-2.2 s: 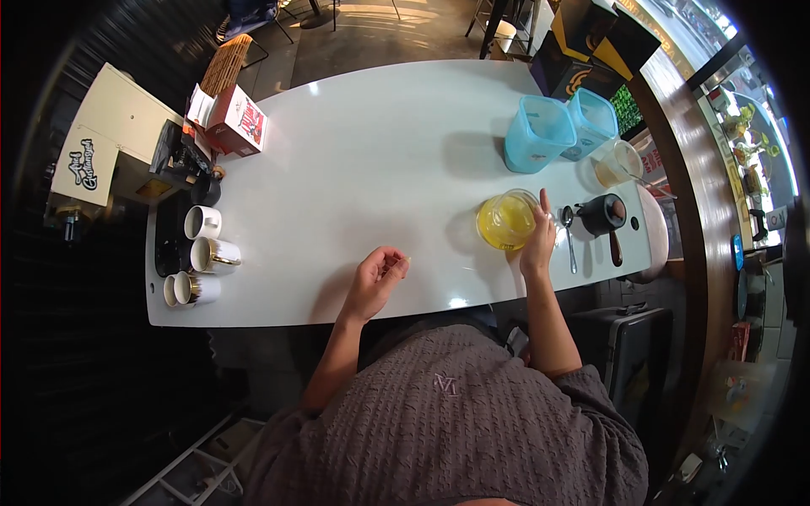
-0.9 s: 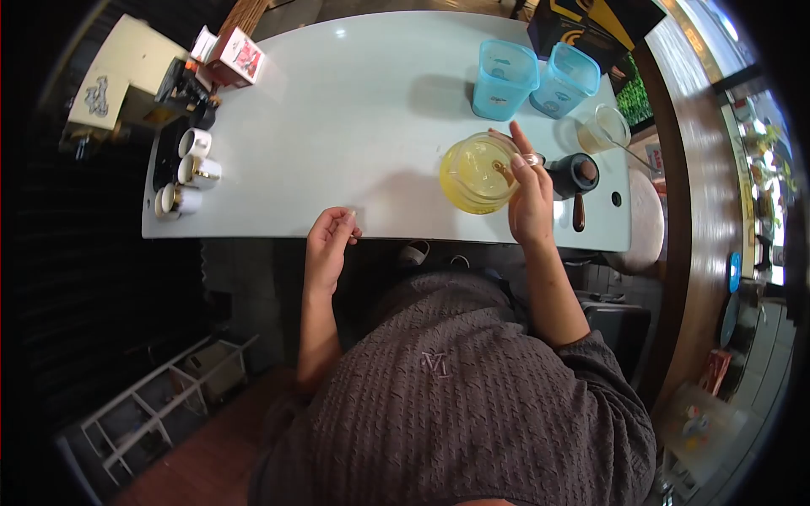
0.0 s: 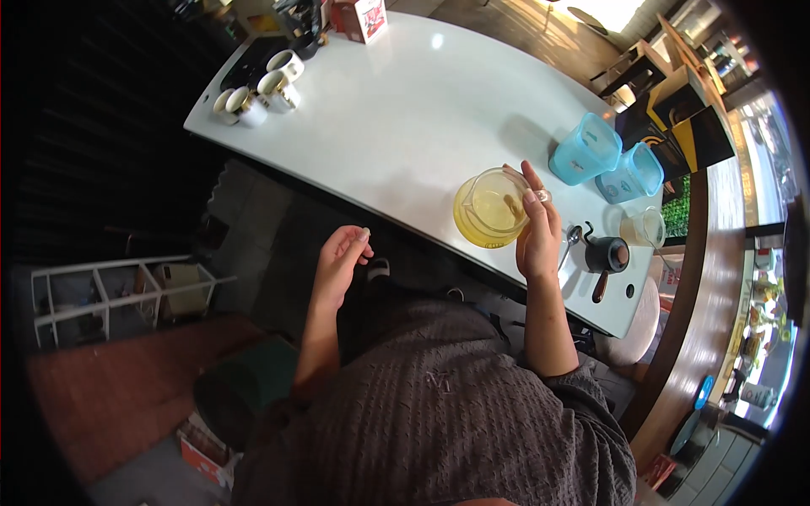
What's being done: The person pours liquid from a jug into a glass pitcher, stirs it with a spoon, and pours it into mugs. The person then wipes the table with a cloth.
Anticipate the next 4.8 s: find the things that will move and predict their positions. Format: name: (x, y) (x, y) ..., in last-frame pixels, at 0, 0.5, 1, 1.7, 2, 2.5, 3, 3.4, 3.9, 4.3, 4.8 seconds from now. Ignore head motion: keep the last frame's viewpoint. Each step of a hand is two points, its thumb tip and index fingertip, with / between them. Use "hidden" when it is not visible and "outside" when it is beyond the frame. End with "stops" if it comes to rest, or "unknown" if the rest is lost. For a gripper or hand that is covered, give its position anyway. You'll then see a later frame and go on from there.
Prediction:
clear glass pitcher: (492, 207) (382, 146) (411, 128) (491, 124) (496, 119) (524, 140) (529, 78) (482, 46) (472, 36) stops
white mug with dark interior: (285, 66) (285, 66) (285, 66) (284, 66) (293, 68) (359, 78) (399, 116) (399, 113) (423, 115) (427, 108) (433, 109)
left hand: (364, 232)/(367, 236) (285, 154)/(289, 159) (310, 64)/(310, 74) (296, 60)/(302, 67) (299, 68)/(311, 70) (337, 90)/(339, 104) (367, 115)/(360, 135) (365, 114)/(351, 137) (389, 117)/(377, 136) (394, 112)/(390, 131) (399, 113)/(392, 133)
right hand: (526, 192)/(514, 172) (408, 126)/(418, 113) (445, 111)/(455, 99) (522, 113)/(520, 105) (528, 109)/(529, 100) (565, 128)/(561, 117) (556, 59)/(545, 53) (503, 22)/outside (482, 14)/(484, 4) (475, 17)/(483, 4) (488, 23)/outside

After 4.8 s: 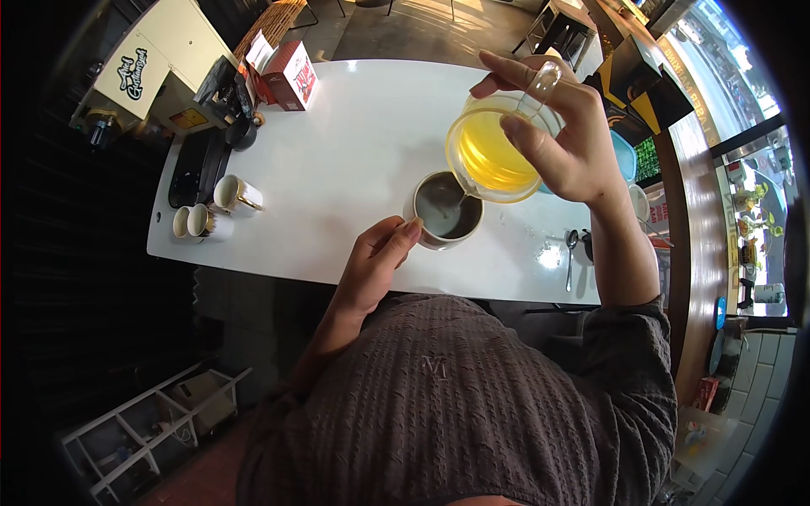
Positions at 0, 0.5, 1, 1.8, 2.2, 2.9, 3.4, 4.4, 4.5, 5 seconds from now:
clear glass pitcher: (501, 144) (506, 150) (510, 155) (526, 161) (530, 161) (523, 161) (523, 163) (526, 175) (527, 175) (531, 179)
white mug with dark interior: (447, 209) (454, 216) (462, 224) (473, 226) (477, 225) (474, 224) (477, 227) (485, 237) stops
right hand: (515, 126)/(493, 63) (515, 130)/(491, 63) (520, 133)/(495, 68) (539, 139)/(514, 73) (541, 139)/(516, 77) (534, 140)/(509, 80) (534, 141)/(511, 81) (539, 159)/(524, 105) (536, 157)/(520, 101) (541, 165)/(530, 100)

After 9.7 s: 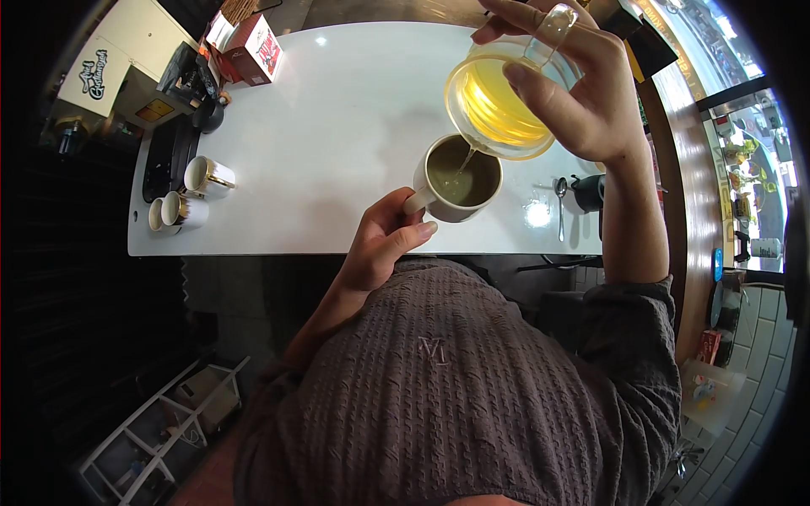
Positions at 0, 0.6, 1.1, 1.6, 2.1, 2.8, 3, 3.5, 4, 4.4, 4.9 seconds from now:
clear glass pitcher: (508, 97) (485, 97) (474, 107) (499, 118) (536, 126) (546, 132) (538, 153) (518, 178) (508, 152) (500, 144) (408, 147)
white mug with dark interior: (461, 176) (444, 176) (438, 183) (447, 190) (464, 191) (415, 152) (368, 146) (321, 133) (306, 126) stops
left hand: (428, 228)/(415, 229) (407, 227)/(393, 228) (397, 233)/(383, 231) (401, 238)/(388, 236) (421, 237)/(406, 233) (396, 191)/(400, 197) (347, 166)/(360, 176) (309, 151)/(326, 154) (296, 141)/(313, 140) (291, 139)/(309, 139) (207, 241)/(219, 237)
right hand: (525, 78)/(498, 22) (484, 70)/(466, 19) (483, 91)/(467, 22) (507, 97)/(494, 22) (553, 112)/(541, 30) (585, 109)/(574, 85) (576, 129)/(565, 106) (552, 158)/(540, 134) (539, 132)/(523, 109) (532, 122)/(512, 101) (433, 113)/(415, 94)

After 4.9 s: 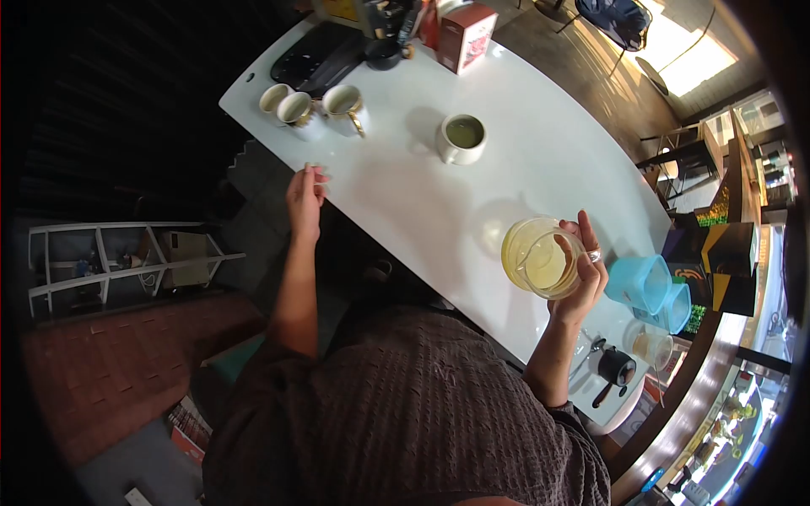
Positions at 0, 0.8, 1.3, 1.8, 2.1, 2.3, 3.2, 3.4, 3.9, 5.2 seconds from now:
clear glass pitcher: (542, 257) (419, 239) (411, 246) (408, 245) (411, 249) (413, 251) (446, 215) (495, 210) (641, 223) (615, 245)
white mug with cream interior: (275, 101) (271, 104) (267, 104) (258, 105) (262, 105) (263, 105) (209, 105) (252, 113) (500, 222) (511, 258)
left hand: (309, 167)/(321, 171) (273, 100)/(270, 92) (258, 100)/(262, 89) (266, 114)/(275, 114) (277, 111)/(286, 115) (275, 110)/(285, 115) (195, 125)/(207, 138) (221, 128)/(230, 149) (444, 211)/(426, 238) (463, 257)/(443, 281)
right hand: (582, 255)/(578, 219) (448, 240)/(470, 206) (438, 249)/(463, 215) (434, 246)/(459, 213) (438, 252)/(462, 219) (440, 255)/(464, 222) (487, 211)/(502, 178) (549, 204)/(559, 168) (678, 222)/(684, 163) (640, 235)/(671, 136)

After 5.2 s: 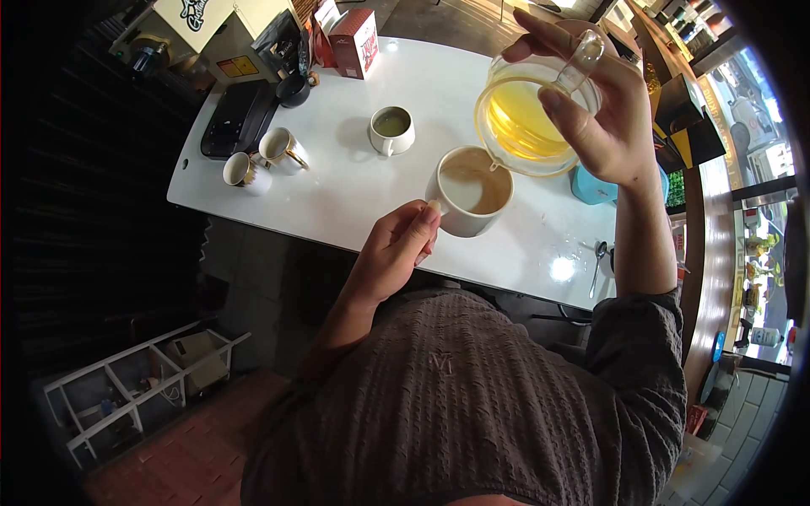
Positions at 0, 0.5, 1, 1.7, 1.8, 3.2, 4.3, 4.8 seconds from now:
clear glass pitcher: (535, 118) (517, 107) (516, 103) (514, 101) (514, 101) (541, 111) (556, 104) (556, 99)
white mug with cream interior: (471, 190) (465, 184) (465, 181) (465, 178) (465, 179) (484, 179) (493, 173) (494, 168)
left hand: (431, 208)/(425, 239) (424, 202)/(422, 233) (424, 197)/(422, 229) (435, 204)/(435, 222) (437, 205)/(437, 221) (462, 212)/(462, 215) (470, 209)/(470, 210) (464, 210)/(458, 209)
right hand: (548, 98)/(529, 18) (522, 89)/(500, 22) (520, 86)/(498, 19) (522, 88)/(498, 29) (523, 88)/(498, 27) (544, 102)/(525, 26) (560, 96)/(540, 39) (559, 101)/(541, 36)

